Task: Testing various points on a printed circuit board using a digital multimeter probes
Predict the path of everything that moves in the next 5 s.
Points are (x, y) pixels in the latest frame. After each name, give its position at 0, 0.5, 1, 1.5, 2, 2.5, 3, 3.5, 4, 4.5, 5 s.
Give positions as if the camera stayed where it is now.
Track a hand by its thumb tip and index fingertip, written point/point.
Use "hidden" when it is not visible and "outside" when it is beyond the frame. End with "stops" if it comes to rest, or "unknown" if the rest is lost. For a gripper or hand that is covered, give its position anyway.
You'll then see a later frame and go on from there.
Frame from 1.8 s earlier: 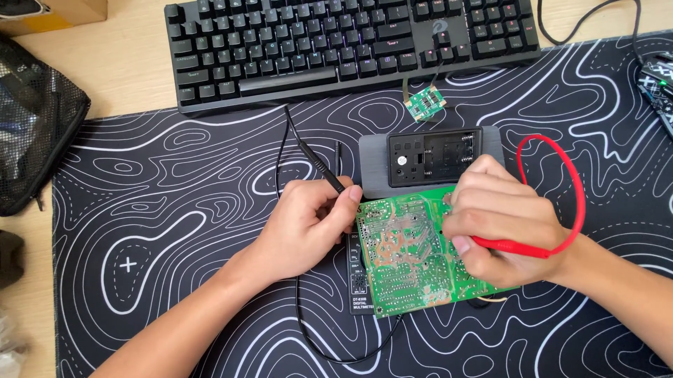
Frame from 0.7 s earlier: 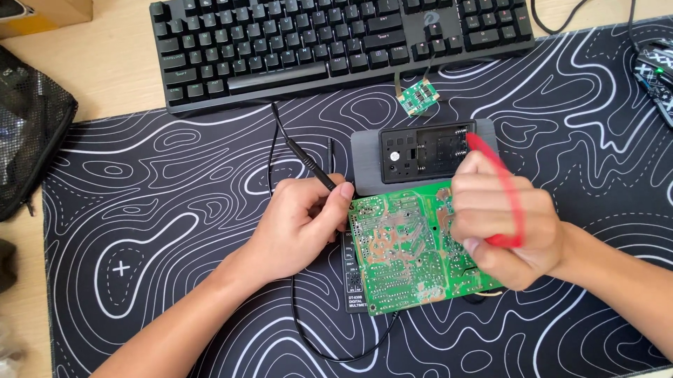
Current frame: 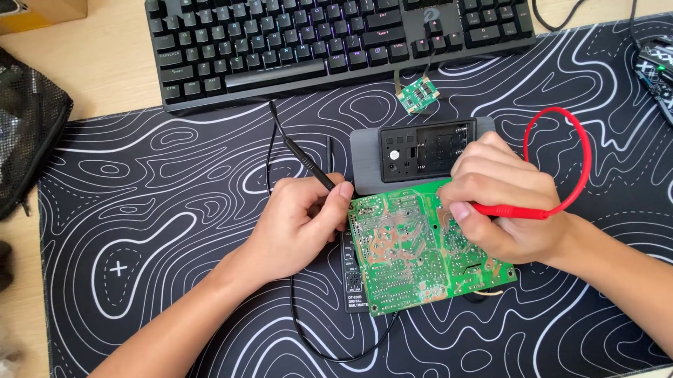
red multimeter probe: (505, 211) (503, 220) (502, 219) (501, 215) (497, 217) (500, 213) (499, 213) (504, 198) (504, 196) (502, 200) (506, 186)
right hand: (454, 200)/(447, 213) (455, 205)/(447, 218) (453, 204)/(448, 217) (453, 201)/(446, 213) (453, 204)/(446, 220) (452, 203)/(447, 218) (452, 202)/(448, 214) (455, 193)/(451, 207) (452, 188)/(449, 201) (453, 189)/(447, 201) (459, 179)/(458, 196)

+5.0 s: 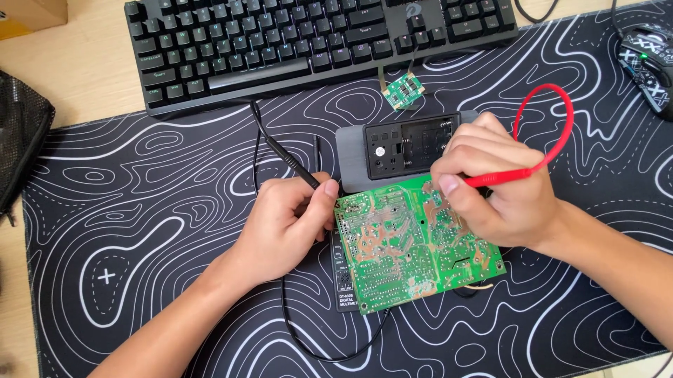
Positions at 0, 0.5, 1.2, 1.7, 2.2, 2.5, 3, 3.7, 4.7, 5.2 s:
red multimeter probe: (490, 178) (491, 185) (488, 182) (487, 183) (484, 193) (481, 197) (472, 226) (505, 215) (452, 251) (458, 256)
black multimeter probe: (297, 167) (297, 168) (297, 167) (298, 167) (298, 166) (298, 166) (293, 171) (284, 182) (283, 194) (285, 180)
left hand: (333, 185)/(325, 233) (334, 185)/(325, 231) (334, 184)/(325, 232) (333, 184)/(326, 231) (334, 184)/(325, 230) (333, 183)/(326, 229) (326, 175)/(324, 235) (318, 181)/(324, 216) (318, 190)/(321, 215) (315, 174)/(330, 213)
right hand: (443, 174)/(444, 191) (441, 178)/(438, 191) (439, 174)/(435, 187) (438, 176)/(436, 189) (434, 187)/(433, 199) (433, 192)/(434, 206) (422, 225)/(422, 218) (458, 228)/(468, 218) (450, 261)/(422, 242) (462, 263)/(426, 252)

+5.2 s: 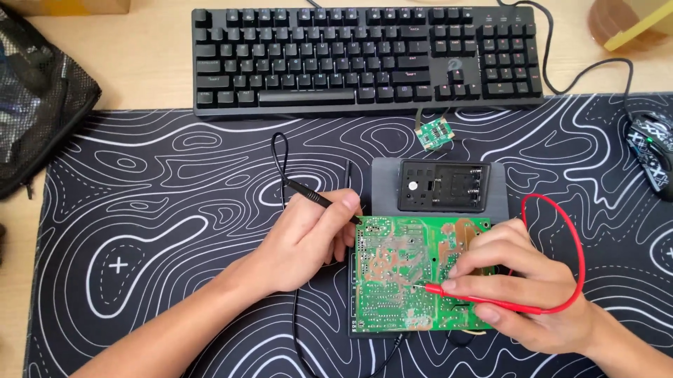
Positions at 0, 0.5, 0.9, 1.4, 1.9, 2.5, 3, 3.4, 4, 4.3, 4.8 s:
red multimeter probe: (478, 299) (486, 281) (482, 262) (483, 259) (473, 276) (464, 278) (457, 284) (465, 283) (474, 267) (475, 269) (467, 279)
black multimeter probe: (319, 200) (314, 218) (315, 224) (314, 208) (312, 214) (312, 214) (312, 213) (313, 211) (315, 214) (313, 217) (312, 220)
large green circuit board: (424, 274) (424, 274) (424, 274) (424, 274) (424, 274) (424, 274) (424, 274) (426, 273) (436, 269) stops
left hand: (350, 199)/(355, 237) (353, 214)/(343, 239) (355, 214)/(343, 238) (355, 204)/(350, 237) (355, 207)/(345, 239) (354, 206)/(344, 238) (355, 204)/(345, 238) (355, 207)/(347, 239) (360, 216)/(355, 245) stops
right hand: (482, 307)/(446, 290) (480, 287)/(453, 268) (478, 271)/(455, 244) (481, 266)/(458, 237) (470, 294)/(446, 252) (461, 319)/(445, 256) (446, 333)/(438, 259) (446, 304)/(446, 255) (475, 267)/(457, 241) (475, 279)/(455, 252) (462, 284)/(447, 259)

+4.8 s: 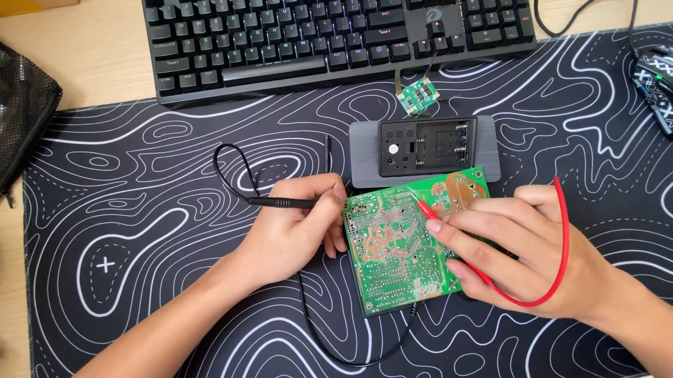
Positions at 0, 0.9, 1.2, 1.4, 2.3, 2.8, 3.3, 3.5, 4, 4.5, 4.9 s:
red multimeter probe: (459, 249) (458, 253) (508, 208) (510, 178) (502, 176) (521, 194) (524, 194) (525, 192) (522, 198) stops
right hand: (455, 254)/(436, 230) (451, 258)/(435, 234) (524, 227)/(489, 198) (524, 191)/(503, 173) (500, 179)/(491, 166) (520, 194)/(504, 184) (521, 191)/(506, 185) stops

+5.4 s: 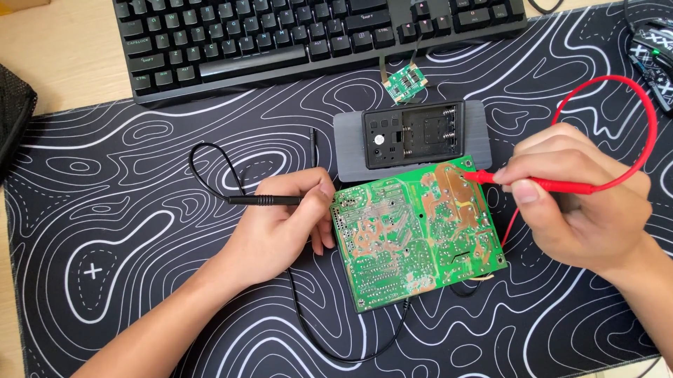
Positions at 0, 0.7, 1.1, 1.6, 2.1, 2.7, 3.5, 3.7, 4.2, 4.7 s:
red multimeter probe: (526, 183) (529, 192) (522, 194) (512, 201) (484, 208) (474, 202) (475, 219) (476, 212) (477, 224) (482, 233)
right hand: (522, 176)/(507, 174) (526, 185)/(507, 185) (517, 191)/(498, 187) (506, 198)/(489, 194) (481, 217)/(462, 198) (484, 213)/(451, 189) (484, 229)/(450, 210) (486, 218)/(456, 193) (485, 233)/(451, 216) (489, 240)/(453, 226)

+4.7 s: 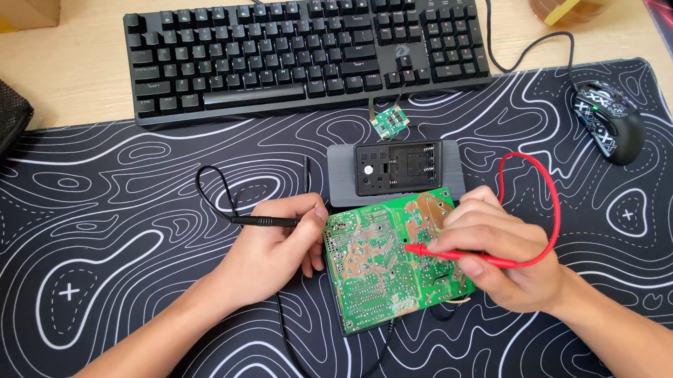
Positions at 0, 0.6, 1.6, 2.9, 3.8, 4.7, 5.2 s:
red multimeter probe: (459, 256) (446, 234) (454, 249) (439, 248) (446, 254) (444, 243) (438, 238)
right hand: (464, 262)/(433, 250) (446, 244)/(422, 225) (456, 256)/(429, 245) (437, 256)/(413, 231) (442, 259)/(419, 240) (440, 250)/(418, 228) (435, 243)/(412, 221)

